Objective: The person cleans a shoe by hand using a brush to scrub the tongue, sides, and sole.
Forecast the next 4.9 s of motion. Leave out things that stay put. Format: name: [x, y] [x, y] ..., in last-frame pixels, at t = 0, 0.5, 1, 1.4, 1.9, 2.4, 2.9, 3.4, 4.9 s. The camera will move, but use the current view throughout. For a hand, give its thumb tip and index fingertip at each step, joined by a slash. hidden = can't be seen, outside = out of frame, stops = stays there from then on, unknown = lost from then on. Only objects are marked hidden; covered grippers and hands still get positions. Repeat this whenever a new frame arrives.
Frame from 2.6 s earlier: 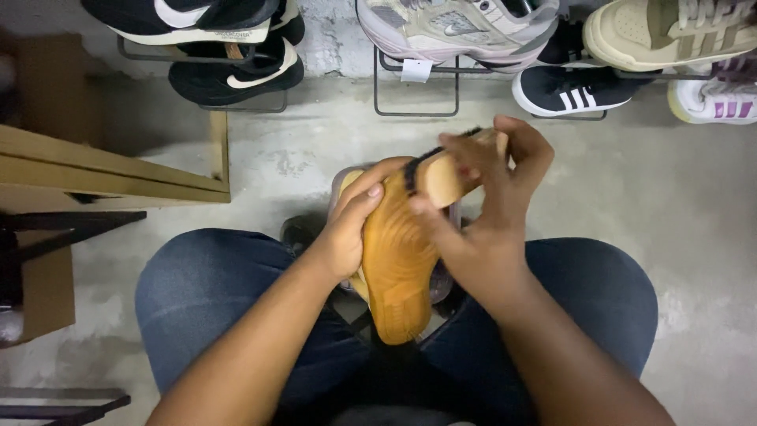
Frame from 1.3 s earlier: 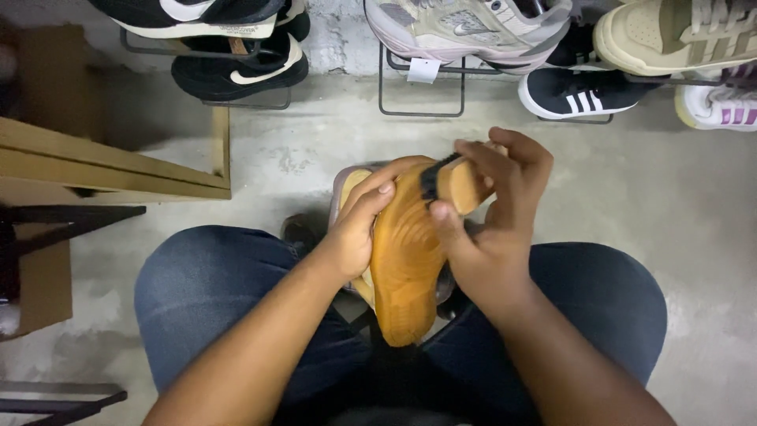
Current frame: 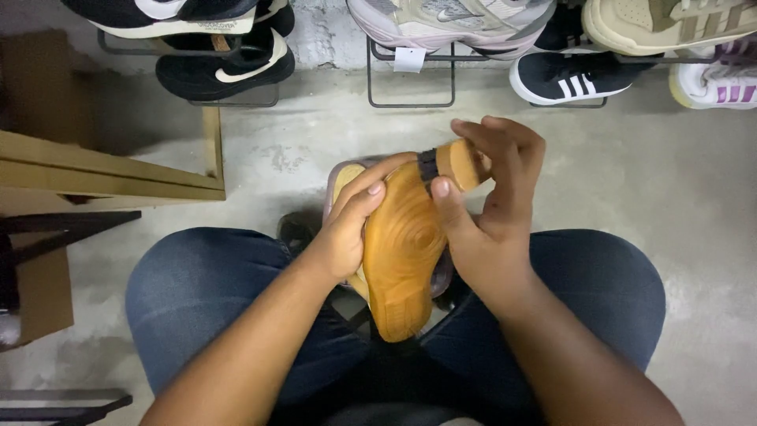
sneaker with orange gum sole: [402, 250] [391, 250] [391, 275] [391, 241] [393, 240] [394, 265] [386, 246] [397, 242] [397, 307]
wooden brush with black bristles: [461, 163] [434, 177] [409, 200] [451, 166] [443, 165] [416, 186] [434, 192] [451, 169] [412, 205]
left hand: [384, 183]/[422, 161] [375, 180]/[415, 155] [378, 180]/[421, 157] [379, 170]/[417, 150] [378, 169]/[417, 147] [375, 169]/[420, 148] [385, 176]/[424, 155] stops
right hand: [441, 180]/[459, 132] [386, 215]/[415, 157] [348, 265]/[372, 190] [416, 189]/[445, 136] [405, 188]/[432, 133] [351, 239]/[378, 178] [385, 254]/[415, 177] [437, 188]/[454, 133] [358, 280]/[379, 198]

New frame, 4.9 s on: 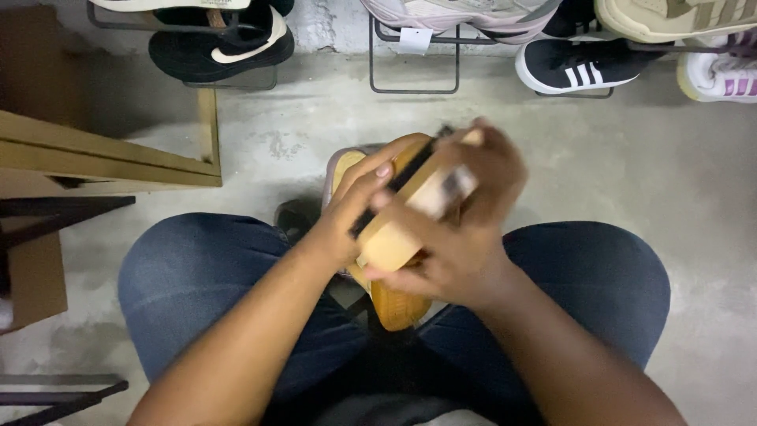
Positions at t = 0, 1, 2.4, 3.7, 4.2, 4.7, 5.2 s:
sneaker with orange gum sole: [400, 302] [404, 240] [406, 237] [409, 236] [400, 240] [401, 295] [391, 242]
wooden brush with black bristles: [418, 196] [469, 158] [470, 147] [471, 146] [455, 164] [427, 193] [449, 178]
right hand: [360, 273]/[383, 189] [421, 186]/[460, 126] [460, 157]/[478, 112] [464, 161]/[478, 111] [403, 196]/[435, 138] [362, 264]/[384, 191] [395, 222]/[429, 164]

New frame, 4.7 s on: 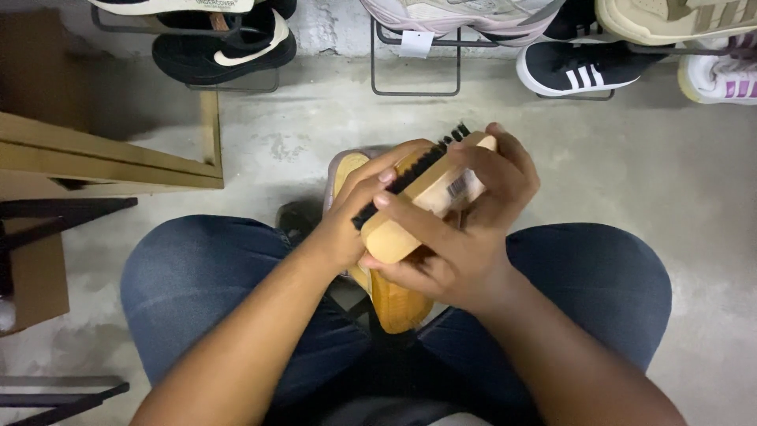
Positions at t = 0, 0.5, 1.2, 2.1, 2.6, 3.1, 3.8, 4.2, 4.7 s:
sneaker with orange gum sole: [400, 296] [389, 243] [398, 309] [396, 297] [400, 303] [398, 236] [399, 235] [400, 303] [396, 285]
wooden brush with black bristles: [425, 194] [447, 179] [421, 206] [417, 196] [424, 199] [463, 155] [466, 155] [412, 200] [430, 189]
left hand: [394, 166]/[434, 147] [391, 168]/[430, 146] [388, 168]/[434, 147] [379, 163]/[431, 151] [386, 163]/[430, 142] stops
right hand: [360, 265]/[383, 192] [394, 224]/[427, 165] [359, 273]/[388, 207] [350, 255]/[382, 188] [365, 262]/[386, 196] [425, 177]/[458, 125] [422, 180]/[456, 124] [354, 250]/[371, 193] [371, 233]/[402, 176]

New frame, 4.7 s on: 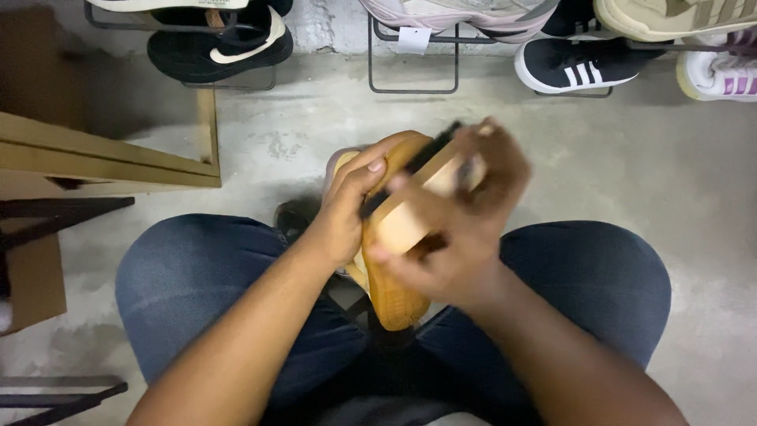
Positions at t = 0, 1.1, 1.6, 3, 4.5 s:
sneaker with orange gum sole: [393, 284] [397, 232] [390, 257] [392, 262] [397, 235]
wooden brush with black bristles: [426, 188] [462, 151] [434, 175] [430, 176] [447, 162]
left hand: [382, 159]/[428, 140] [385, 160]/[421, 138] [380, 163]/[421, 138] [385, 173]/[408, 141] [384, 155]/[426, 133]
right hand: [368, 232]/[398, 175] [418, 173]/[453, 122] [370, 220]/[400, 168] [367, 227]/[397, 165] [399, 194]/[433, 137]

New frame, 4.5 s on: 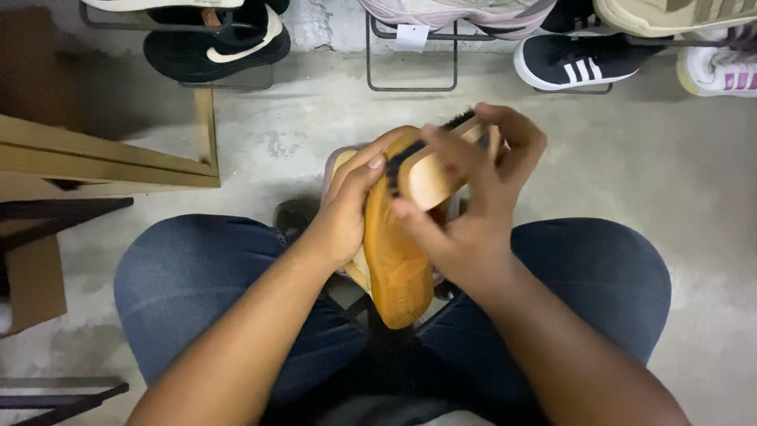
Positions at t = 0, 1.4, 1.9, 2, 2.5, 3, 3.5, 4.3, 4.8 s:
sneaker with orange gum sole: [395, 234] [396, 235] [400, 298] [393, 263] [401, 307] [397, 234] [400, 291] [395, 239] [401, 308]
wooden brush with black bristles: [445, 160] [444, 158] [408, 193] [427, 173] [411, 199] [450, 158] [412, 188] [441, 161] [404, 202]
left hand: [382, 153]/[423, 130] [387, 157]/[423, 131] [393, 156]/[432, 140] [380, 154]/[418, 131] [395, 160]/[432, 139] [388, 154]/[427, 130] [388, 157]/[434, 143] [382, 152]/[427, 130] [398, 158]/[434, 135]
right hand: [396, 193]/[430, 135] [396, 191]/[434, 134] [344, 257]/[372, 192] [368, 218]/[405, 158] [352, 268]/[380, 200] [402, 187]/[439, 133] [351, 244]/[383, 185] [392, 192]/[424, 144] [340, 279]/[364, 209]

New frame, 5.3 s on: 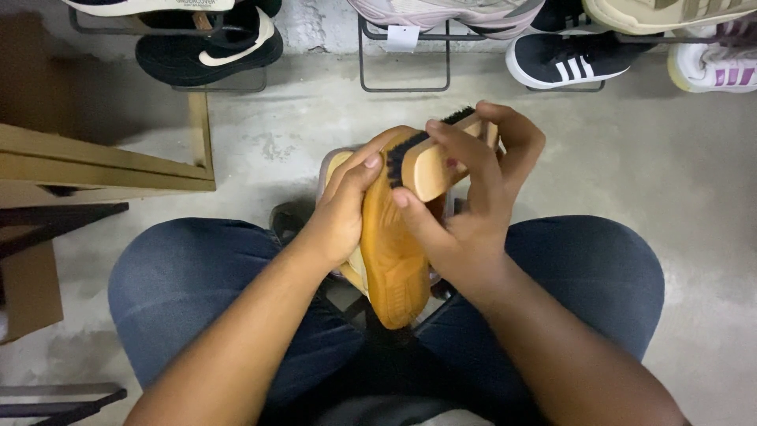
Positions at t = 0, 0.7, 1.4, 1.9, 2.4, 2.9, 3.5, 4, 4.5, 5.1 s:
sneaker with orange gum sole: [392, 233] [395, 231] [391, 232] [394, 303] [387, 273] [388, 237] [391, 284] [394, 309] [392, 233] [390, 235]
wooden brush with black bristles: [444, 155] [457, 145] [445, 150] [394, 195] [420, 177] [433, 158] [406, 182] [391, 204] [443, 154] [435, 158]
left hand: [379, 154]/[417, 130] [382, 159]/[419, 133] [378, 156]/[414, 132] [384, 156]/[423, 135] [377, 153]/[420, 141] [375, 153]/[416, 128] [381, 151]/[429, 142] [382, 154]/[422, 136] [380, 151]/[422, 129] [371, 156]/[413, 129]
right hand: [397, 185]/[432, 131] [421, 170]/[456, 117] [398, 176]/[435, 121] [328, 259]/[359, 198] [372, 219]/[404, 169] [386, 190]/[418, 138] [354, 236]/[385, 179] [333, 281]/[355, 218] [393, 184]/[428, 132] [388, 190]/[419, 141]

